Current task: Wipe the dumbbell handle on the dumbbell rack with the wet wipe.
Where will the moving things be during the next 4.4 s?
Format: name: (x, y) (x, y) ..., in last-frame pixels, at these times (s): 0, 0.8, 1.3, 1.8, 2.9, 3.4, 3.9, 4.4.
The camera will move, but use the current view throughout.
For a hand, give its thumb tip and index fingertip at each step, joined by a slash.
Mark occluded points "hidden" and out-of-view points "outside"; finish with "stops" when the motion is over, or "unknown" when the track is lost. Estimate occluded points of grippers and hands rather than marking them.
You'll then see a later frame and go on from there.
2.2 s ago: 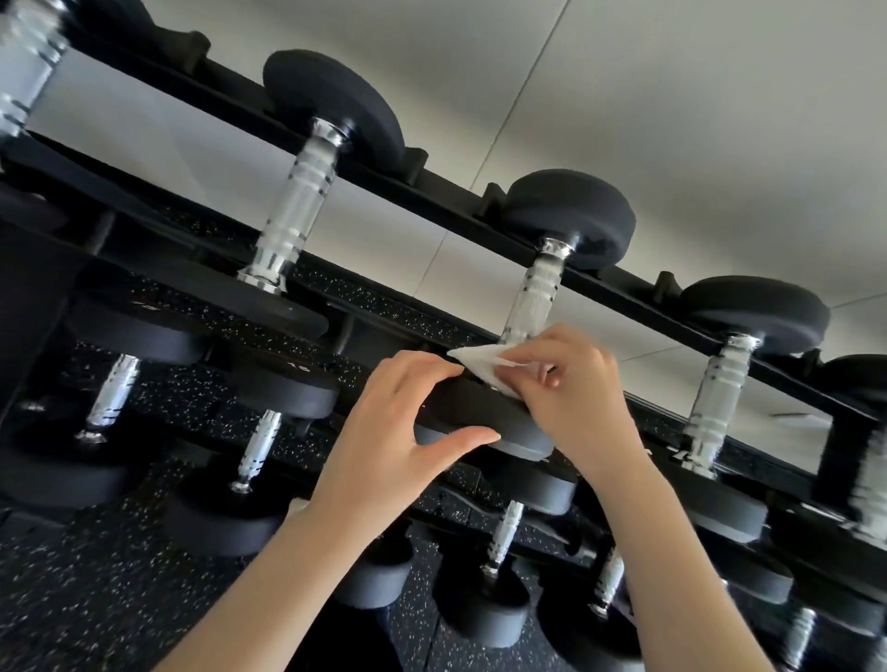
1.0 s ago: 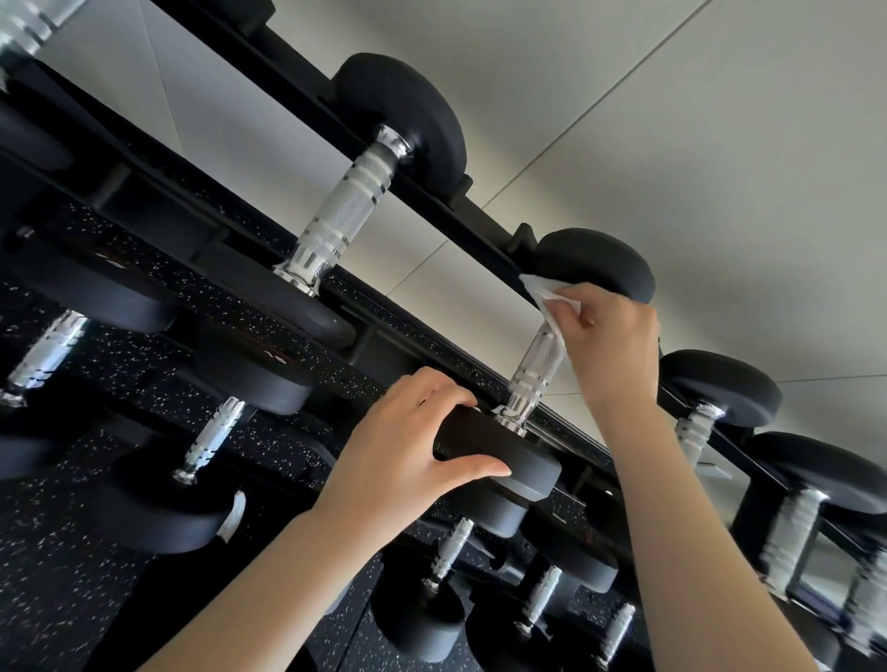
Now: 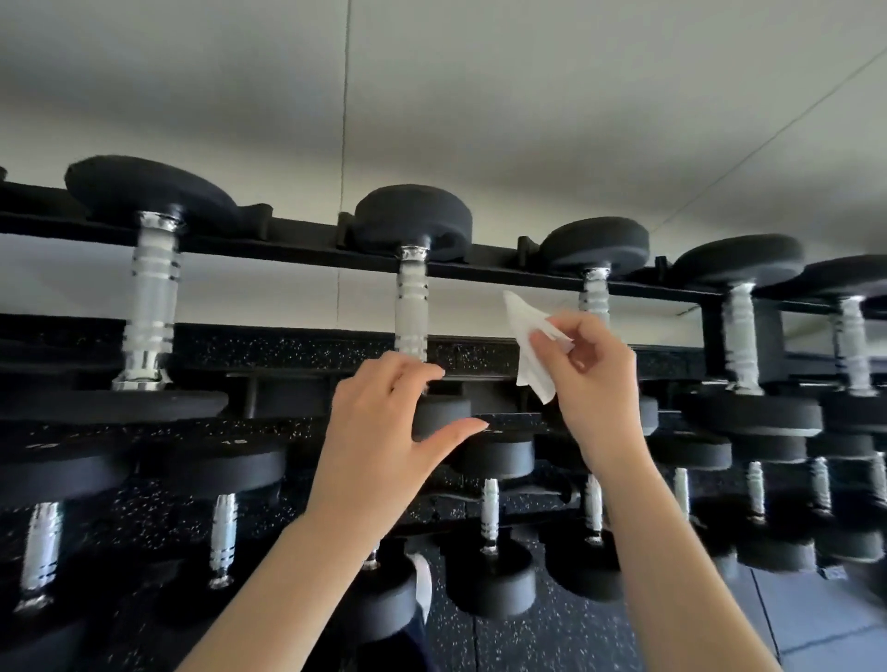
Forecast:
white wet wipe: (532, 342) (602, 275) (592, 323) (599, 381) (610, 286) (594, 299) (591, 352) (613, 373)
left hand: (480, 418)/(441, 378) (637, 428)/(599, 395) stops
right hand: (534, 334)/(535, 334) (613, 284)/(610, 272) (603, 324)/(602, 318) (604, 383)/(604, 374) (605, 285)/(605, 289) (598, 295)/(587, 295) (600, 340)/(591, 343) (614, 374)/(624, 370)

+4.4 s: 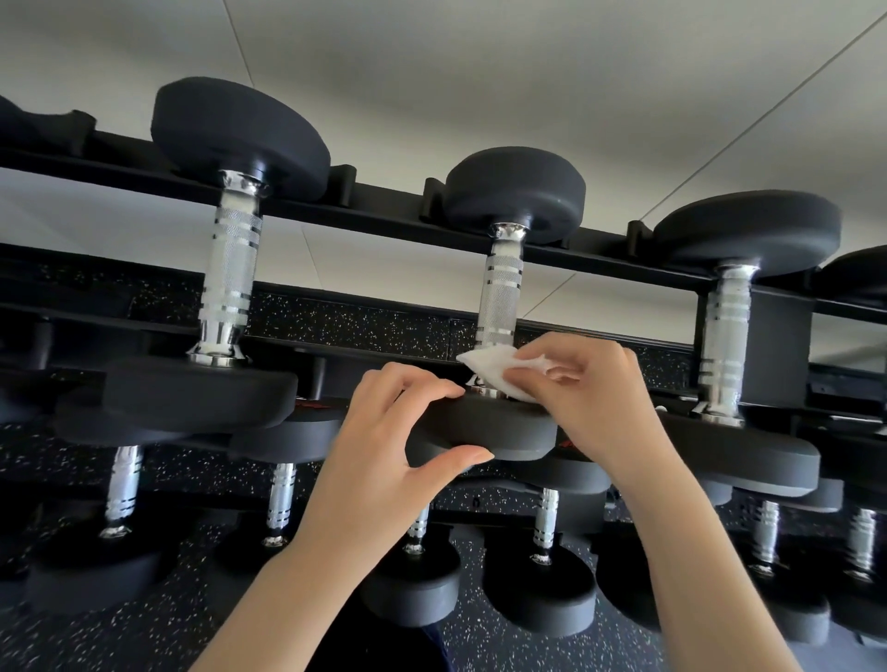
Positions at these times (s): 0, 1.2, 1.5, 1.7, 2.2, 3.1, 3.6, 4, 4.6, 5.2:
white wet wipe: (499, 369) (465, 323) (469, 254) (479, 234) (487, 311) (808, 328) (732, 269) (723, 378) (736, 400) (746, 373)
left hand: (486, 448)/(465, 394) (470, 443)/(437, 391) (466, 443)/(437, 391) (469, 441)/(439, 391) (475, 448)/(440, 394) (795, 496)/(723, 426) (792, 490)/(732, 426) (788, 491)/(728, 425) (780, 489)/(723, 424) (781, 490)/(731, 425)
right hand: (505, 369)/(508, 366) (454, 311)/(475, 323) (479, 243)/(493, 255) (494, 230)/(505, 239) (490, 313)/(498, 301) (814, 320)/(819, 319) (748, 270)/(750, 265) (726, 380)/(743, 374) (735, 409)/(737, 404) (739, 366)/(741, 364)

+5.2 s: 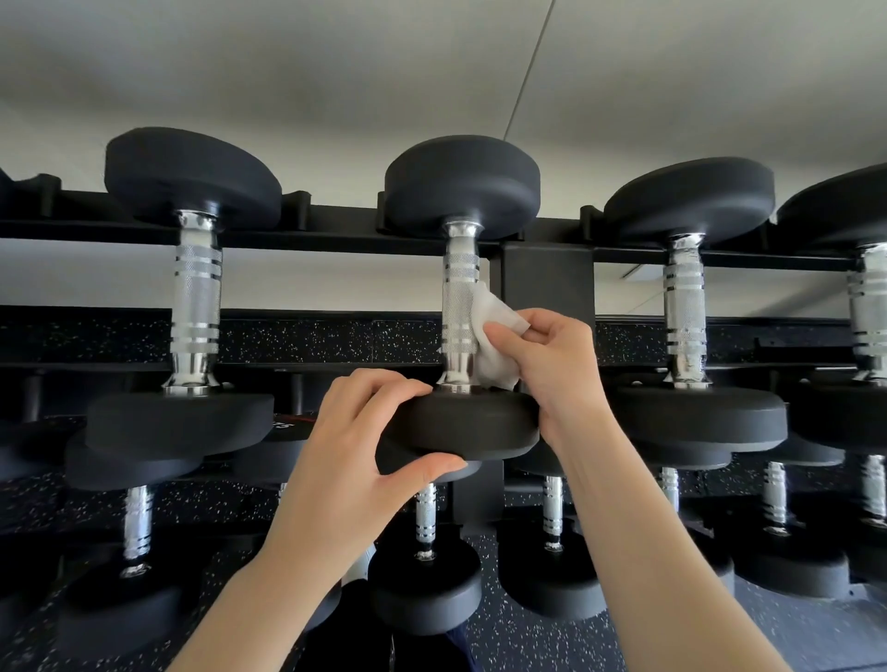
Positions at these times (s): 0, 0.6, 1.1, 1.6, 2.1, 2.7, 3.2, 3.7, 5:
white wet wipe: (493, 335) (492, 248) (480, 262) (479, 308) (493, 355) (449, 373) (430, 369) (429, 337) (437, 255)
left hand: (459, 456)/(435, 393) (463, 457)/(436, 396) (464, 458)/(438, 392) (460, 457)/(434, 392) (458, 458)/(435, 391) (457, 458)/(420, 387) (442, 457)/(406, 391) stops
right hand: (485, 329)/(488, 326) (486, 245)/(486, 240) (477, 253)/(459, 247) (478, 315)/(478, 309) (486, 363)/(500, 368) (456, 373)/(444, 371) (420, 362)/(427, 364) (421, 322)/(441, 334) (432, 243)/(444, 251)

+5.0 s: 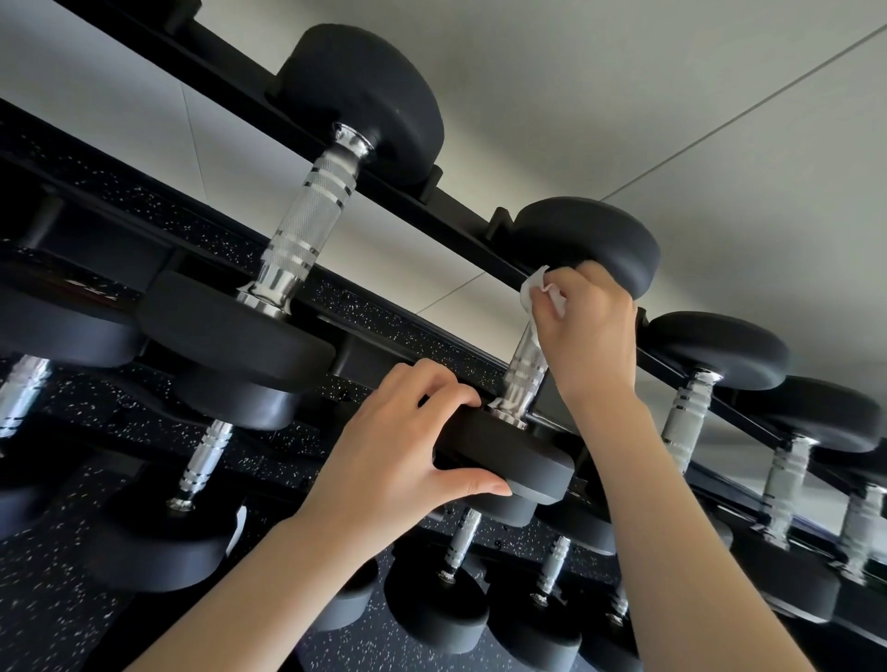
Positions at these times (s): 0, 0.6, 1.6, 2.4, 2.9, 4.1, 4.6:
white wet wipe: (539, 294) (546, 301) (616, 327) (771, 475) (736, 393) (685, 483) (684, 470)
left hand: (512, 481)/(478, 407) (512, 485)/(479, 411) (515, 491)/(481, 410) (728, 583)/(685, 506) (718, 563)/(689, 503) stops
right hand: (543, 281)/(545, 293) (539, 299)/(547, 291) (616, 321)/(627, 357) (776, 470)/(775, 481) (730, 386)/(738, 419) (677, 485)/(706, 498) (677, 465)/(680, 465)

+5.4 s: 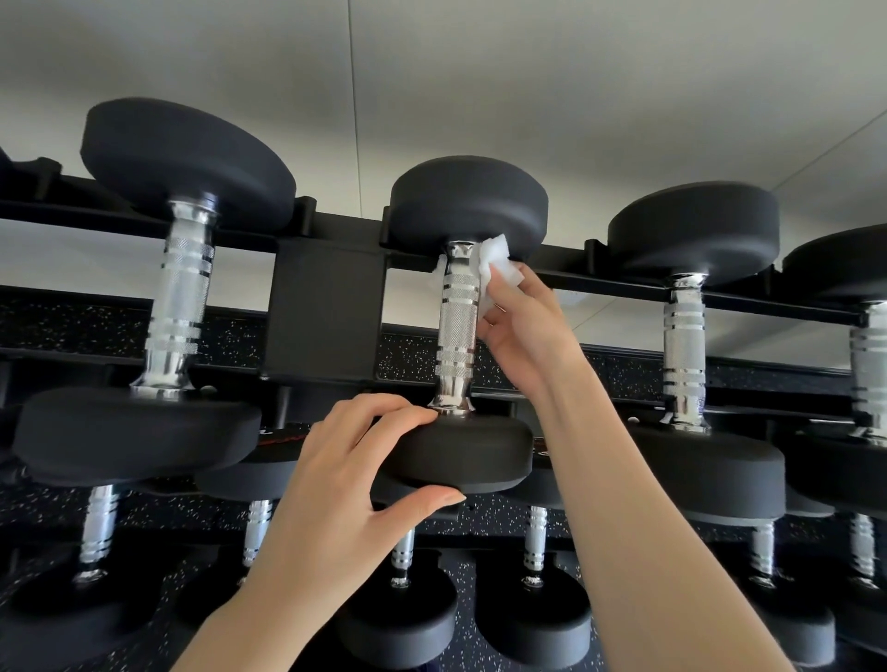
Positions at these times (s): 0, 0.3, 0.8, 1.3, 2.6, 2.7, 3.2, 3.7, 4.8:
white wet wipe: (492, 270) (482, 291) (483, 293) (475, 359) (429, 379) (424, 377) (425, 348) (439, 274) (541, 335)
left hand: (458, 486)/(440, 416) (458, 488)/(439, 415) (456, 487)/(438, 417) (454, 487)/(439, 415) (435, 485)/(412, 419) (433, 480)/(412, 417) (430, 477)/(410, 416) (430, 479)/(411, 418) (458, 479)/(430, 409)
right hand: (482, 272)/(483, 269) (475, 293)/(478, 286) (481, 283)/(486, 292) (472, 356)/(503, 363) (416, 381)/(421, 378) (413, 374)/(423, 373) (417, 344)/(432, 354) (433, 264)/(446, 265) (542, 309)/(548, 319)

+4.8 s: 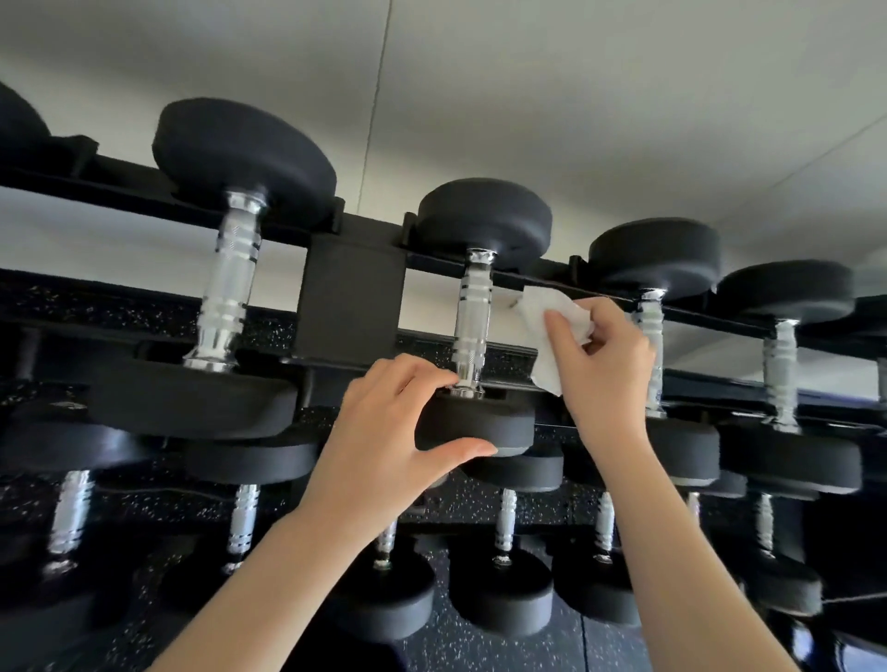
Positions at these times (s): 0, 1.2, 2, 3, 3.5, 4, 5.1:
white wet wipe: (550, 330) (665, 299) (674, 400) (668, 367) (647, 319) (641, 356) (660, 397)
left hand: (494, 440)/(459, 387) (709, 464)/(663, 416) (708, 465)/(663, 418) (708, 465)/(663, 420) (707, 465)/(665, 420) (706, 465)/(664, 420) (704, 464)/(658, 418)
right hand: (552, 309)/(556, 317) (663, 291)/(664, 294) (659, 404)/(669, 405) (659, 358)/(656, 354) (660, 299)/(640, 301) (649, 335)/(640, 337) (645, 399)/(650, 396)

